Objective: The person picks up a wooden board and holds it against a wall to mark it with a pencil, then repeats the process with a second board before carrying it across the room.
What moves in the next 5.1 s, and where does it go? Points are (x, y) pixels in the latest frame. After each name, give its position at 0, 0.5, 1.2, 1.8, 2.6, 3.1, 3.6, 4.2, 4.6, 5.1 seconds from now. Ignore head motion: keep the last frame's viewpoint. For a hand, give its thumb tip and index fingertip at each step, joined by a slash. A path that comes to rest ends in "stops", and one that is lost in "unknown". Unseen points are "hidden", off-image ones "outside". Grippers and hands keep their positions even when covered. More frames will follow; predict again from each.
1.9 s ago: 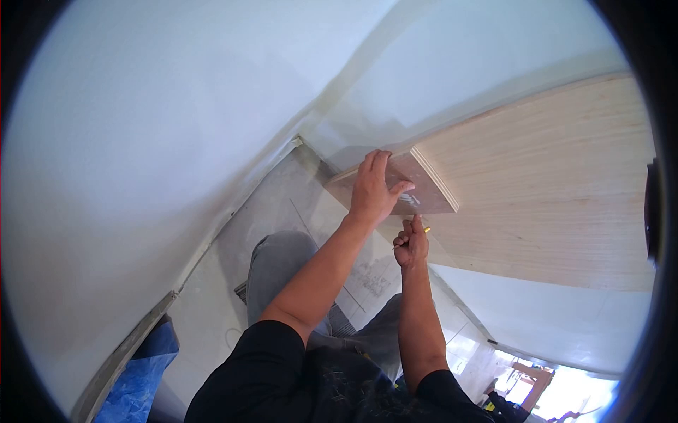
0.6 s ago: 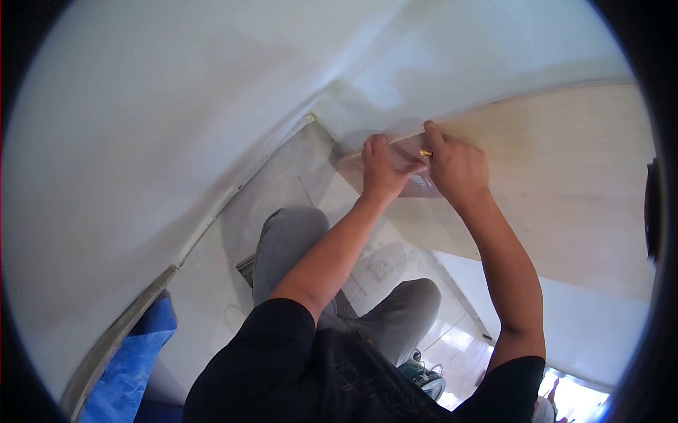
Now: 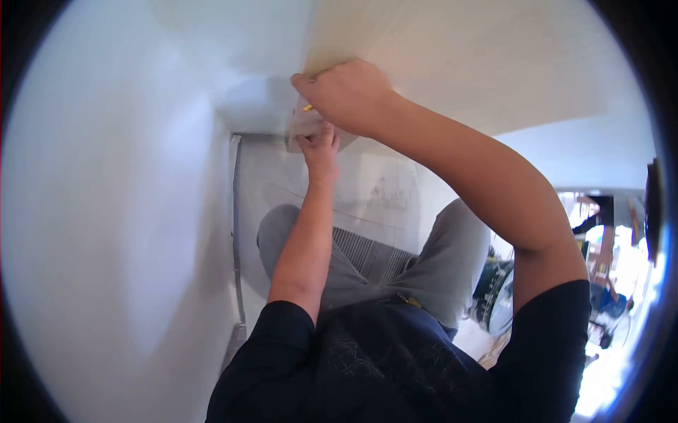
small reddish-brown plywood piece: (316, 121) (317, 122) (333, 136) (327, 129) (328, 121) (326, 122) (326, 121) (325, 123) (321, 127) (320, 127)
left hand: (328, 125)/(308, 126) (320, 130)/(310, 129) (302, 130)/(305, 131) (309, 138)/(304, 135) (285, 138)/(316, 138) (283, 138)/(315, 134) (284, 139)/(312, 139) (282, 138)/(303, 140) (301, 123)/(285, 118) (304, 123)/(288, 115)
right hand: (324, 107)/(311, 84) (324, 101)/(309, 82) (315, 97)/(310, 87) (313, 91)/(307, 84) (315, 88)/(294, 78) (316, 91)/(292, 80) (313, 96)/(294, 82) (311, 97)/(293, 83) (312, 92)/(293, 84) (314, 91)/(295, 82)

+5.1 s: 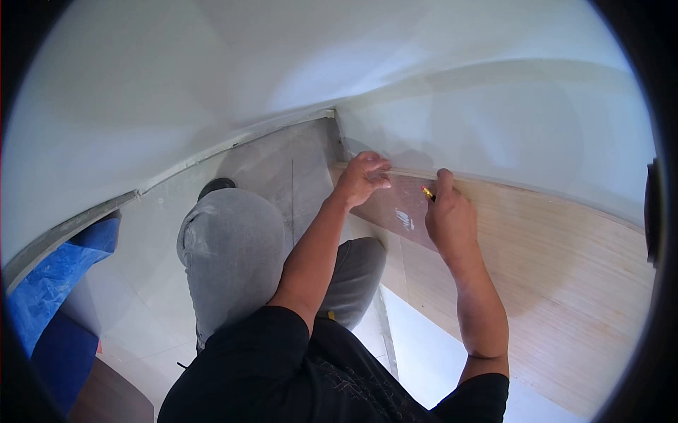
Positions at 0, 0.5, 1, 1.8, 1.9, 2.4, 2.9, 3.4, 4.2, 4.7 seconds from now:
black and yellow pencil: (430, 195) (429, 195) (426, 211) (377, 201) (370, 200) (323, 160) (329, 161) (372, 163) (330, 163) (369, 162)
left hand: (388, 185)/(389, 168) (385, 185)/(367, 169) (385, 181)/(372, 194) (388, 196)/(379, 195) (386, 201)/(381, 200) (315, 153)/(314, 155) (323, 157)/(324, 157) (365, 158)/(362, 161) (323, 160)/(322, 160) (362, 157)/(358, 160)
right hand: (440, 199)/(442, 181) (439, 200)/(442, 180) (418, 210)/(426, 191) (374, 204)/(374, 194) (370, 205)/(372, 196) (373, 201)/(376, 190) stops

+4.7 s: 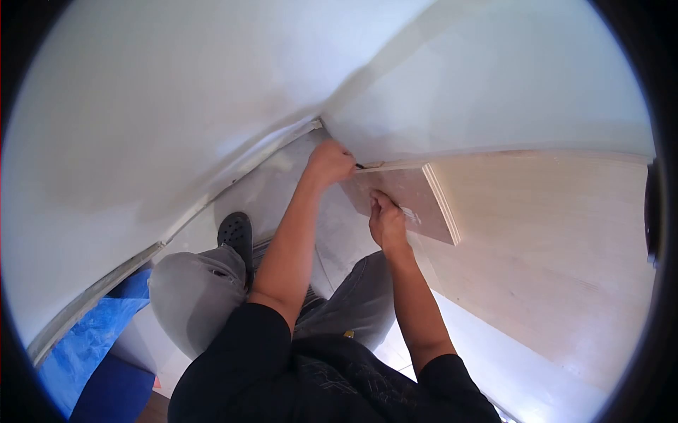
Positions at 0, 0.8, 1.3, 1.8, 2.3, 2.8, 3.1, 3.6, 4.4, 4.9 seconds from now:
small reddish-brown plywood piece: (405, 198) (380, 227) (371, 260) (398, 266) (394, 269) (397, 223) (364, 198) (370, 189) stops
light rectangular plywood board: (417, 252) (417, 252) (417, 252) (420, 256) (409, 247) (426, 288) (423, 293) (491, 401) outside outside
black and yellow pencil: (358, 165) (354, 150) (352, 237) (375, 275) (360, 265) (369, 181) (351, 146) (358, 156) (302, 369) outside
left hand: (349, 163)/(348, 166) (372, 175)/(358, 179) (353, 282)/(347, 246) (361, 275)/(382, 260) (349, 253)/(387, 243) (374, 194)/(388, 181) (352, 157)/(358, 147) (364, 174)/(351, 170) (301, 380)/(278, 365) outside
right hand: (374, 202)/(374, 193) (390, 274)/(406, 249) (409, 278)/(418, 259) (408, 266)/(425, 250) (403, 253)/(409, 248) (422, 290)/(422, 287) (420, 298)/(419, 297) (484, 407)/(486, 404) outside outside

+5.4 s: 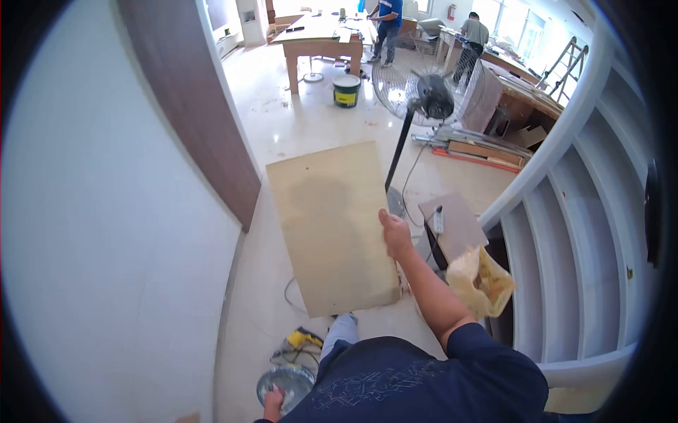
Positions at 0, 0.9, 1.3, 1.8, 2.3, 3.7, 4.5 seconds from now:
light rectangular plywood board: (333, 227) (299, 83) (310, 67) (330, 69) (325, 88) (318, 105) (314, 103)
black and yellow pencil: (273, 388) (249, 184) (258, 111) (267, 60) (272, 72) (256, 134) (258, 140)
left hand: (278, 387)/(275, 388) (251, 186)/(251, 190) (256, 115)/(257, 117) (269, 63)/(269, 64) (274, 73)/(273, 75) (259, 136)/(259, 137) (259, 142)/(260, 144)
right hand: (382, 210)/(379, 222) (315, 77)/(318, 85) (323, 62)/(326, 68) (340, 66)/(342, 71) (332, 89)/(337, 91) (330, 105)/(333, 105) (328, 102)/(329, 102)

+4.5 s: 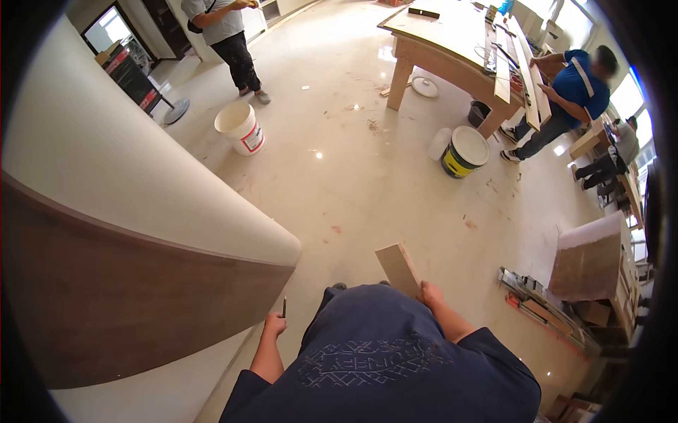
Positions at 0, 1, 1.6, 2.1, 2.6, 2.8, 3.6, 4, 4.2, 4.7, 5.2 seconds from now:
light rectangular plywood board: (400, 271) (402, 273) (403, 271) (404, 267) (425, 271) (429, 266) (414, 252) (407, 245) (404, 254) (386, 255) (386, 254)
black and yellow pencil: (284, 309) (289, 303) (296, 306) (286, 307) (303, 287) hidden hidden hidden hidden hidden hidden
left hand: (284, 321)/(285, 318) (287, 315)/(287, 313) (293, 318)/(295, 319) (281, 314)/(279, 314) (300, 298)/(298, 300) (321, 293)/(318, 289) unknown
right hand: (420, 295)/(422, 289) (421, 296)/(424, 292) (422, 293)/(422, 289) (420, 290)/(422, 284) (433, 296)/(437, 292) (439, 290)/(441, 287) unknown

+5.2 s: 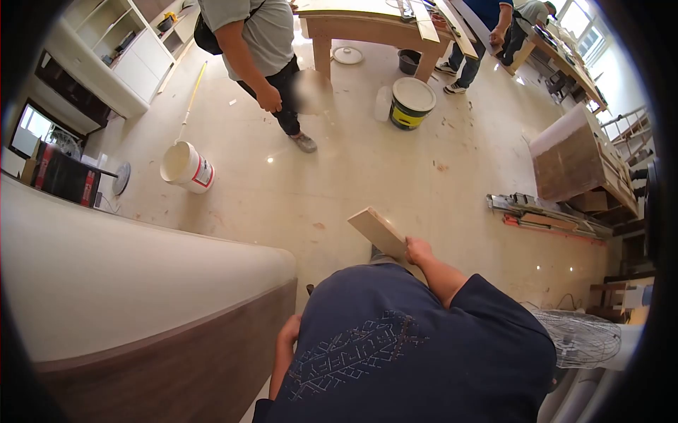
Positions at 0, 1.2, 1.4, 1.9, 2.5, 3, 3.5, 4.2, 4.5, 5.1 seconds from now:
light rectangular plywood board: (380, 234) (419, 208) (417, 199) (397, 174) (392, 144) (395, 96) (439, 110) (497, 131) (501, 137) (477, 122)
left hand: (315, 324)/(313, 315) (343, 278)/(339, 275) (340, 262)/(336, 261) (316, 233)/(313, 233) (297, 218)/(294, 219) (304, 196)/(302, 197) (316, 193)/(311, 196) (330, 173)/(327, 176) (327, 174)/(324, 179) (400, 129)/(401, 117)
right hand: (409, 250)/(408, 244) (439, 219)/(438, 216) (438, 209)/(437, 206) (419, 184)/(423, 179) (413, 150)/(419, 149) (427, 94)/(428, 99) (473, 111)/(473, 122) (534, 165)/(526, 159) (534, 174)/(527, 165) (519, 150)/(510, 139)

